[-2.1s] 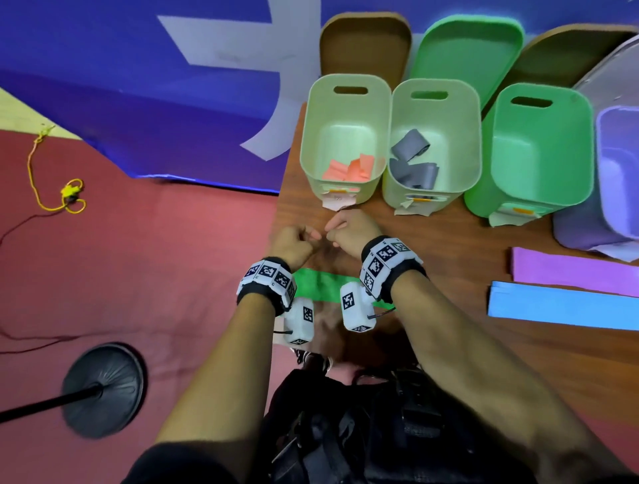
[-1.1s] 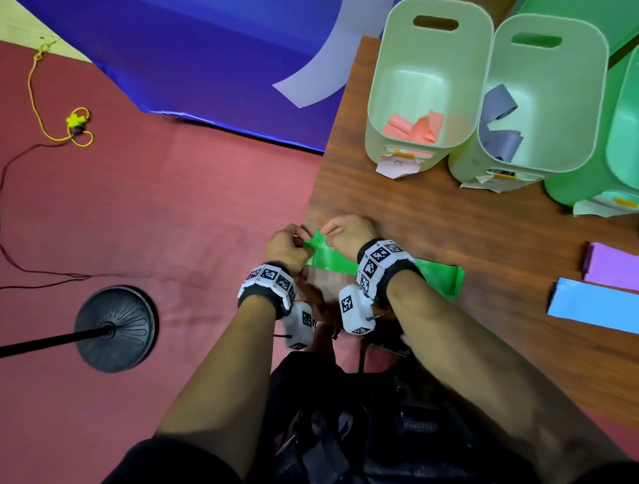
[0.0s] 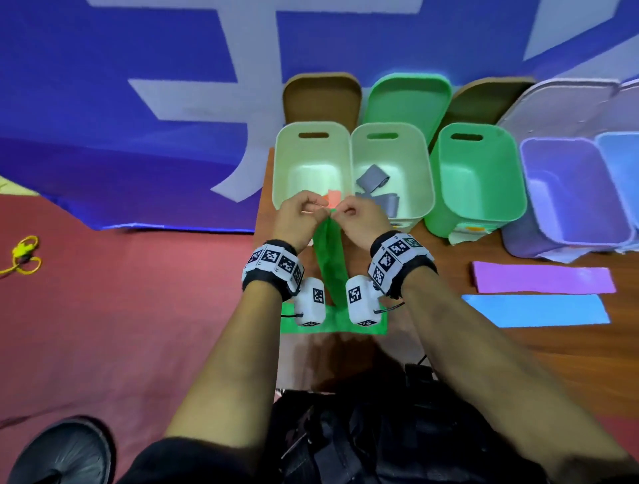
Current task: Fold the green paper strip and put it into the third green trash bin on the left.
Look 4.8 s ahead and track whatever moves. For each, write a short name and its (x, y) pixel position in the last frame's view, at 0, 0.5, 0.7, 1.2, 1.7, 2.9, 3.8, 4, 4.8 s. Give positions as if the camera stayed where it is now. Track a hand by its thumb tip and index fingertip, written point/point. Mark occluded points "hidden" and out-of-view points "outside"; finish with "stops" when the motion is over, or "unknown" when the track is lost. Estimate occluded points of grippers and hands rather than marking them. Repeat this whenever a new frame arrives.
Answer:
green paper strip: (330, 259) (403, 199) (415, 200) (416, 192) (411, 185) (406, 191) (409, 188) (411, 187) (411, 183)
left hand: (327, 212)/(329, 207) (421, 158)/(428, 149) (425, 148)/(431, 138) (420, 141)/(423, 136) (411, 135)/(416, 132) (409, 143)/(412, 136) (411, 139)/(418, 141) (415, 140)/(420, 135) (417, 130)/(421, 132)
right hand: (338, 212)/(336, 216) (429, 160)/(430, 154) (440, 149)/(442, 144) (433, 143)/(438, 137) (424, 136)/(428, 127) (421, 138)/(422, 137) (427, 143)/(428, 133) (426, 140)/(427, 130) (429, 132)/(430, 129)

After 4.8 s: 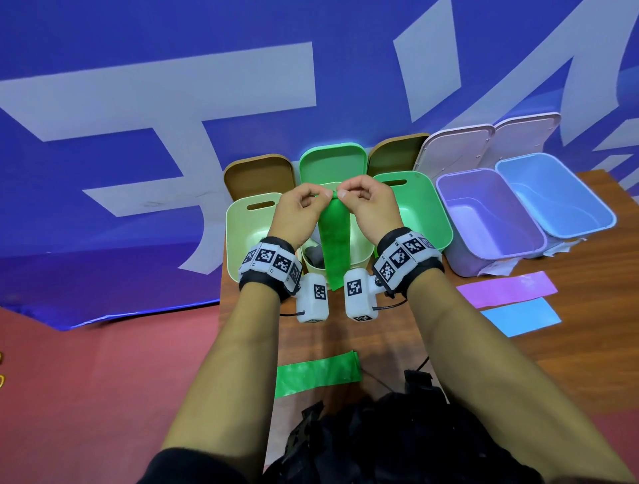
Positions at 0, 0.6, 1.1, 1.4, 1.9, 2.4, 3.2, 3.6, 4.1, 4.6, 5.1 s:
green paper strip: (334, 237) (333, 237) (336, 236) (336, 232) (336, 229) (334, 228) (334, 223) (336, 225) (331, 220) stops

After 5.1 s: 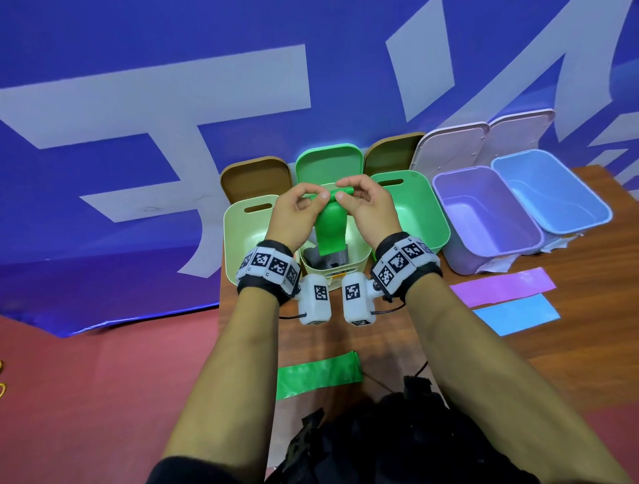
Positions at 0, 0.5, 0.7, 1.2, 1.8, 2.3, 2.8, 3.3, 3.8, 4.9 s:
green paper strip: (330, 221) (331, 221) (333, 222) (335, 222) (334, 208) (332, 197) (337, 202) (344, 208) (355, 208) (402, 236)
left hand: (328, 194)/(328, 196) (329, 199)/(329, 195) (330, 196)/(331, 198) (334, 202)/(334, 200) (334, 202)/(333, 193) (331, 201)/(330, 192) (337, 204)/(335, 195) (344, 214)/(339, 206) (357, 217)/(351, 206) (401, 240)/(404, 229)
right hand: (338, 196)/(337, 188) (336, 193)/(334, 188) (341, 198)/(338, 192) (342, 199)/(341, 195) (341, 189)/(336, 182) (345, 191)/(342, 186) (351, 202)/(346, 194) (355, 208)/(352, 201) (361, 206)/(362, 199) (415, 235)/(410, 225)

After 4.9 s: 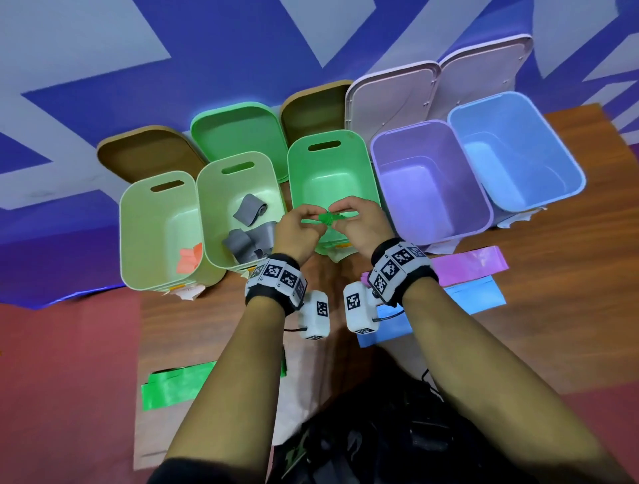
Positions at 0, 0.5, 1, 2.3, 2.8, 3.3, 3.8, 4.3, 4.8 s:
green paper strip: (330, 218) (321, 222) (312, 226) (312, 226) (312, 226) hidden hidden hidden hidden
green paper strip: (198, 382) (198, 382) (198, 382) (184, 382) (266, 309) (299, 245) (308, 233) (313, 239) (309, 239)
left hand: (321, 227)/(325, 214) (298, 243)/(300, 239) (266, 302)/(270, 296) (266, 328)/(265, 325) (283, 262)/(284, 261) (296, 198)/(298, 188) (308, 176)/(309, 169) (311, 179)/(314, 179) (308, 186)/(311, 179)
right hand: (334, 223)/(330, 210) (307, 241)/(300, 234) (276, 290)/(270, 292) (275, 334)/(271, 333) (293, 259)/(290, 261) (314, 195)/(314, 187) (323, 169)/(323, 164) (326, 180)/(326, 175) (318, 180)/(319, 177)

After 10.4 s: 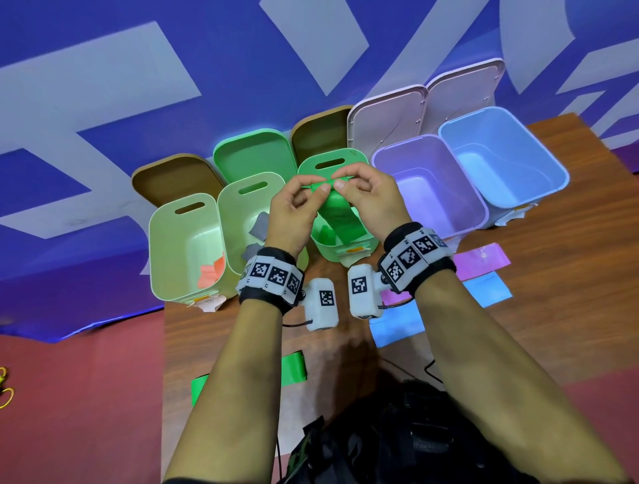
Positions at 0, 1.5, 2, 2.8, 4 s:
left hand: (327, 187)/(326, 184) (326, 181)/(330, 186) (331, 185)/(327, 178) (328, 193)/(325, 184) (328, 189)/(330, 200)

